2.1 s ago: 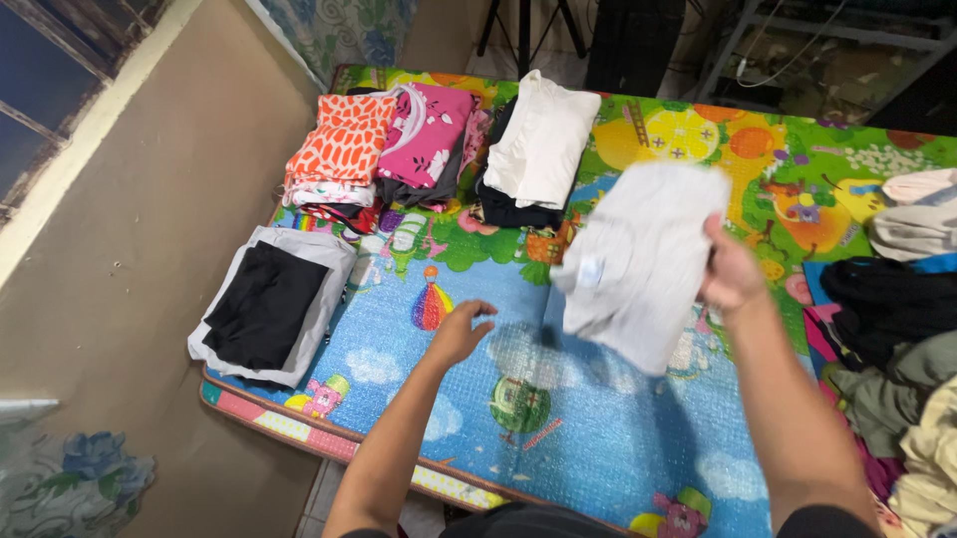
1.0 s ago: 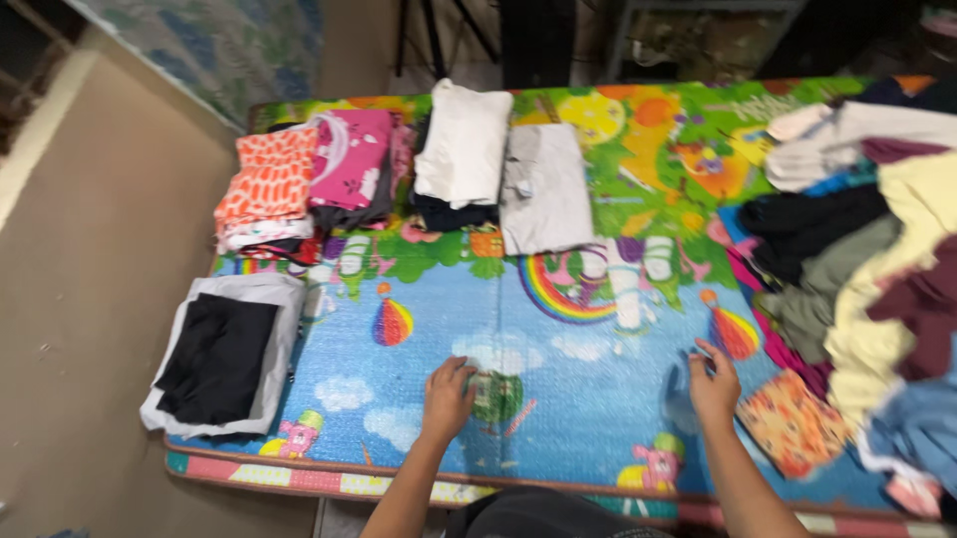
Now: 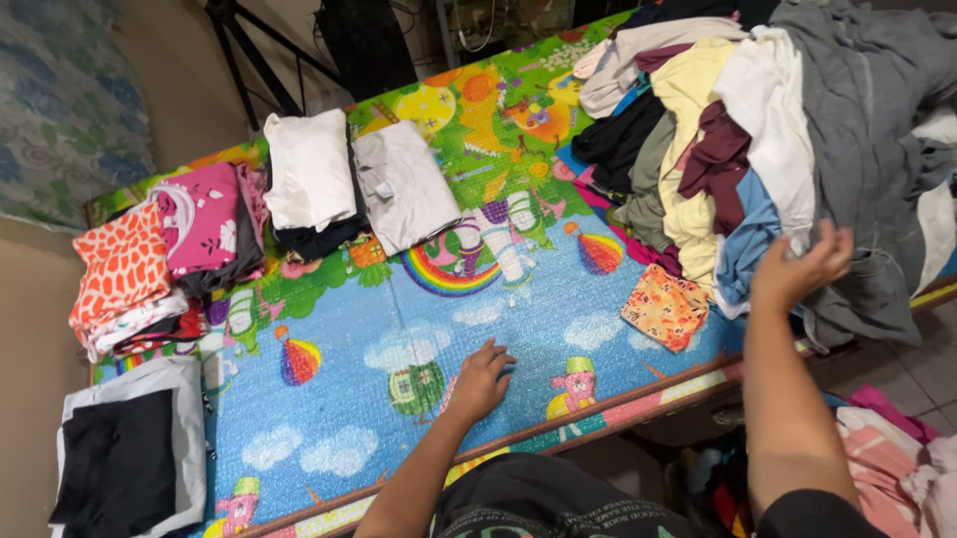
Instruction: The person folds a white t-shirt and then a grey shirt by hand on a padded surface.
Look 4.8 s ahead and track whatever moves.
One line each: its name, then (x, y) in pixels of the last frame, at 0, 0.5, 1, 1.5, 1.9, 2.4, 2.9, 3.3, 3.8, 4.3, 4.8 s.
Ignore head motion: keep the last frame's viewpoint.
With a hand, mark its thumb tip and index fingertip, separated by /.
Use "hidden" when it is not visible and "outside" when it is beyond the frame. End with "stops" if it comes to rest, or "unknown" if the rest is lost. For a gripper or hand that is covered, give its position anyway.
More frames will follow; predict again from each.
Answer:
grey shirt: (864, 164) (879, 176) (793, 217) (645, 264) (397, 376) (387, 372) (372, 370) (378, 378) (375, 388) (326, 417) (324, 433)
orange floral folded cloth: (665, 308) (665, 308) (665, 308) (665, 308) (665, 308) (665, 308) (534, 353) (673, 303) (677, 311) stops
left hand: (507, 380)/(512, 362) (506, 378)/(509, 361) (552, 371)/(537, 325) (416, 345)/(414, 330) (176, 386)/(180, 378) (357, 385)/(339, 370) (427, 372)/(436, 357) (398, 405)/(405, 391) (416, 423)/(423, 427) (417, 379)/(418, 376) (326, 399)/(340, 389)
right hand: (788, 240)/(825, 220) (784, 239)/(795, 243) (517, 317)/(515, 313) (483, 359)/(481, 327) (562, 319)/(563, 294) (510, 369)/(535, 326) (536, 378)/(529, 369) (654, 330)/(666, 308) (488, 337)/(496, 315) (425, 426)/(417, 419) (370, 367)/(368, 362)

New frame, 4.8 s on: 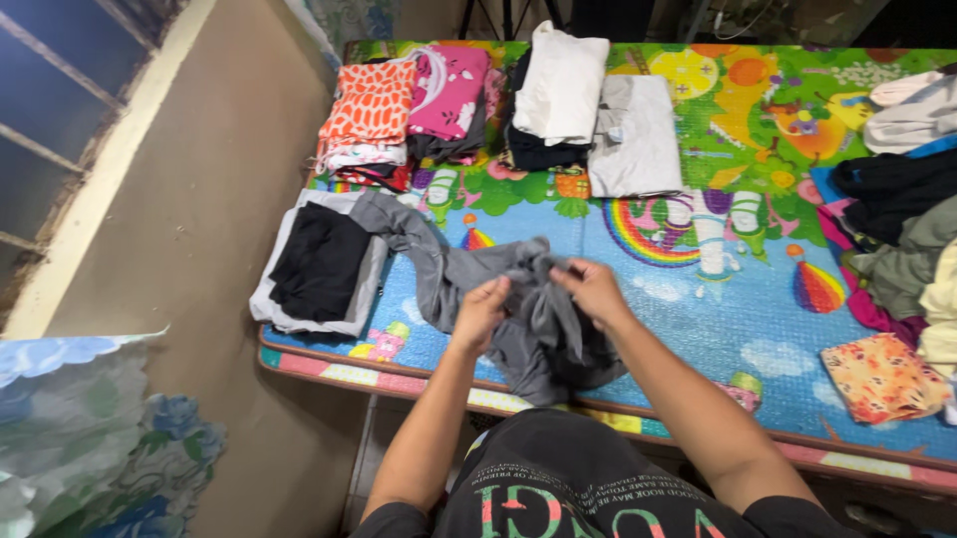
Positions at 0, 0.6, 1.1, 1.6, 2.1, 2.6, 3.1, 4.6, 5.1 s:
grey shirt: (508, 306) (504, 275) (498, 300) (502, 270) (580, 293) (541, 279) (584, 269) (647, 328) (633, 305)
left hand: (502, 282)/(513, 280) (352, 289)/(346, 271) (411, 239)/(427, 242) (493, 314)/(509, 310) (444, 288)/(429, 257) (551, 275)/(557, 260) (485, 227)/(506, 218) (555, 260)/(573, 257) (495, 243)/(522, 245)
right hand: (553, 274)/(549, 269) (671, 206)/(666, 199) (579, 230)/(595, 209) (526, 216)/(516, 206) (637, 205)/(628, 185) (546, 226)/(528, 212) (723, 224)/(709, 202) (839, 244)/(808, 218) (820, 245)/(783, 221)

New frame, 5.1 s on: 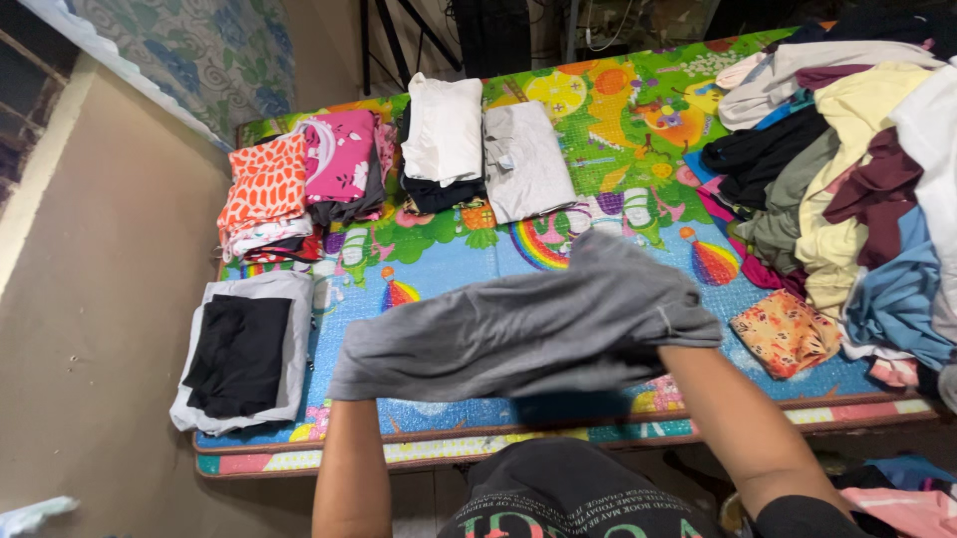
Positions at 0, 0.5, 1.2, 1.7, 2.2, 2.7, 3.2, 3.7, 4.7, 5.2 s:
grey shirt: (538, 332) (506, 334) (520, 305) (538, 327) (526, 335) (532, 350) (513, 338) (498, 348) (508, 362) (524, 336)
left hand: (393, 307)/(423, 301) (368, 278)/(396, 263) (267, 278)/(266, 260) (515, 335)/(519, 325) (401, 264)/(447, 262) (483, 302)/(515, 302) (451, 291)/(485, 282) (458, 298)/(485, 285) (488, 314)/(509, 308) (405, 305)/(399, 288)
right hand: (682, 236)/(648, 221) (577, 278)/(541, 278) (691, 221)/(651, 207) (613, 236)/(574, 231) (612, 272)/(587, 282) (619, 270)/(628, 204) (628, 267)/(633, 228) (547, 319)/(543, 293) (516, 330)/(528, 309) (576, 263)/(582, 256)

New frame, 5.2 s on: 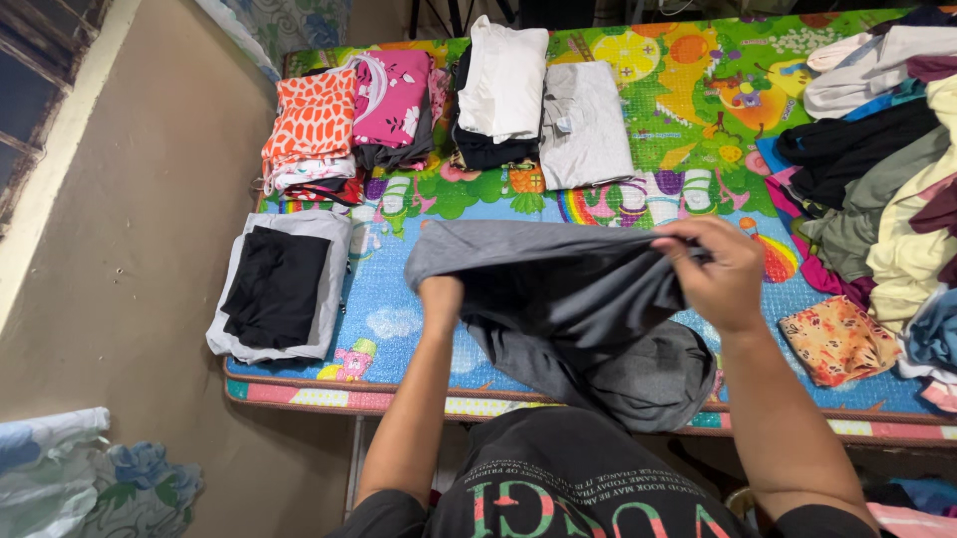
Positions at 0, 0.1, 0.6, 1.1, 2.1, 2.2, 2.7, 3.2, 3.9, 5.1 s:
grey shirt: (576, 306) (576, 305) (528, 316) (541, 325) (559, 332) (559, 331) (560, 333) (568, 296) (576, 293) (575, 309)
left hand: (450, 257)/(446, 240) (423, 258)/(415, 250) (505, 272)/(502, 257) (557, 320)/(559, 285) (536, 255)/(547, 238) (550, 270)/(558, 257) (541, 259)/(542, 249) (364, 184)/(363, 174) (384, 187)/(370, 179) (571, 222)/(560, 215)
right hand: (657, 238)/(665, 231) (681, 228)/(693, 223) (572, 299)/(570, 281) (544, 281)/(549, 265) (578, 278)/(574, 269) (577, 282)/(573, 271) (580, 278)/(578, 266) (722, 273)/(719, 227) (724, 237)/(736, 221) (633, 238)/(648, 216)

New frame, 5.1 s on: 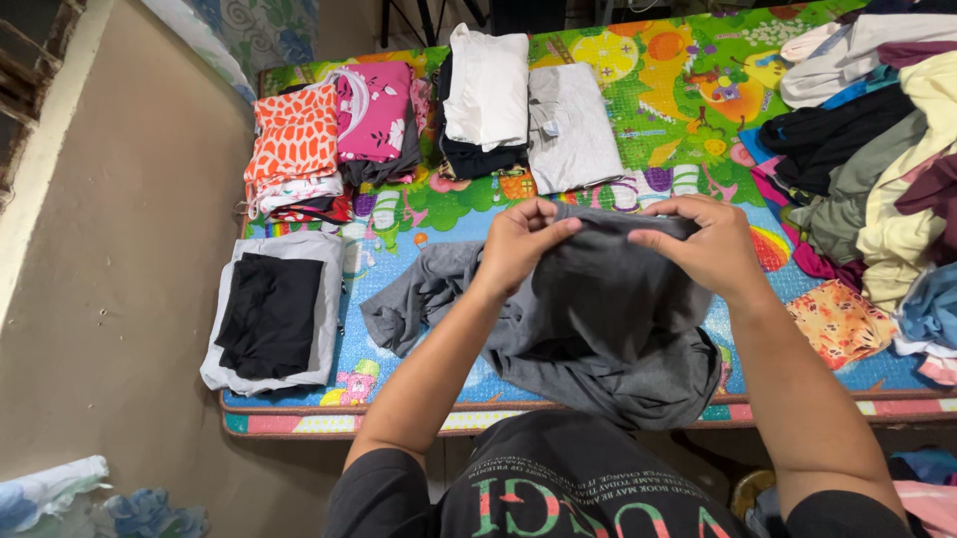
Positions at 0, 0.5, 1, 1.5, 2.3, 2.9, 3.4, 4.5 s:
grey shirt: (583, 314) (588, 312) (590, 311) (583, 293) (552, 320) (551, 319) (547, 314) (591, 283)
left hand: (572, 227)/(560, 220) (534, 257)/(528, 241) (483, 267)/(490, 248) (448, 209)/(446, 203) (537, 198)/(537, 186) (549, 203)/(546, 188) (504, 195)/(501, 181) (427, 195)/(414, 187)
right hand: (637, 239)/(650, 216) (657, 203)/(666, 190) (659, 211)/(666, 191) (695, 193)/(707, 178) (548, 253)/(532, 235) (536, 269)/(521, 255) (558, 286)/(544, 263) (773, 157)/(777, 149)

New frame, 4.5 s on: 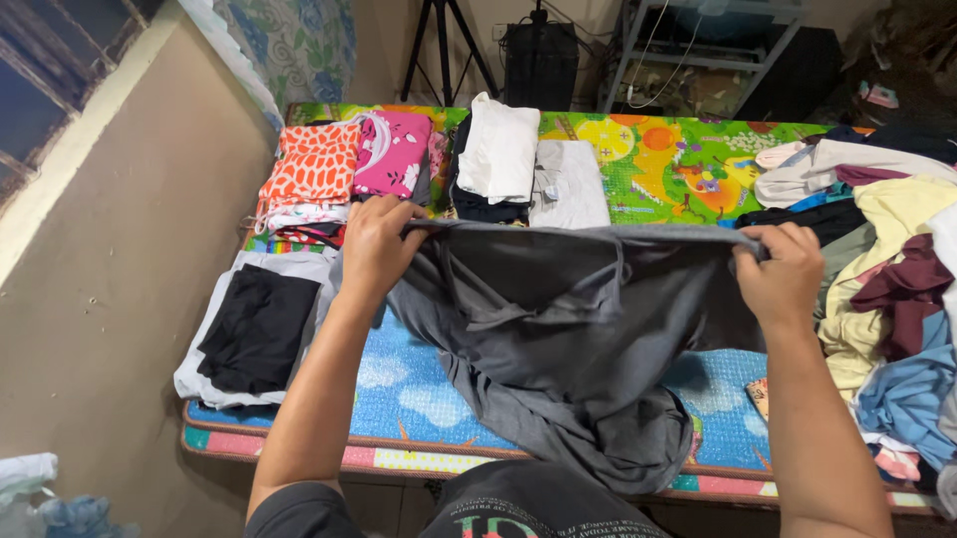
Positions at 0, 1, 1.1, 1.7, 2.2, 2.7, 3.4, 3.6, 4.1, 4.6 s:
grey shirt: (568, 336) (672, 228) (703, 197) (522, 310) (513, 317) (521, 314) (518, 337) (522, 338) (526, 346) (516, 352)
left hand: (427, 228)/(416, 220) (540, 125)/(537, 118) (550, 88)/(553, 80) (356, 250)/(337, 244) (433, 401)/(421, 400) (445, 375)/(446, 372) (396, 427)/(342, 456) (382, 435)/(346, 461) (323, 470)/(338, 460) (365, 471)/(360, 479)
right hand: (741, 242)/(745, 236) (908, 125)/(897, 114) (932, 110)/(929, 101) (510, 414)/(500, 392) (669, 352)/(678, 341) (719, 362)/(731, 351) (675, 421)/(686, 418) (681, 428)/(692, 405) (710, 407)/(705, 404) (677, 431)/(689, 424)

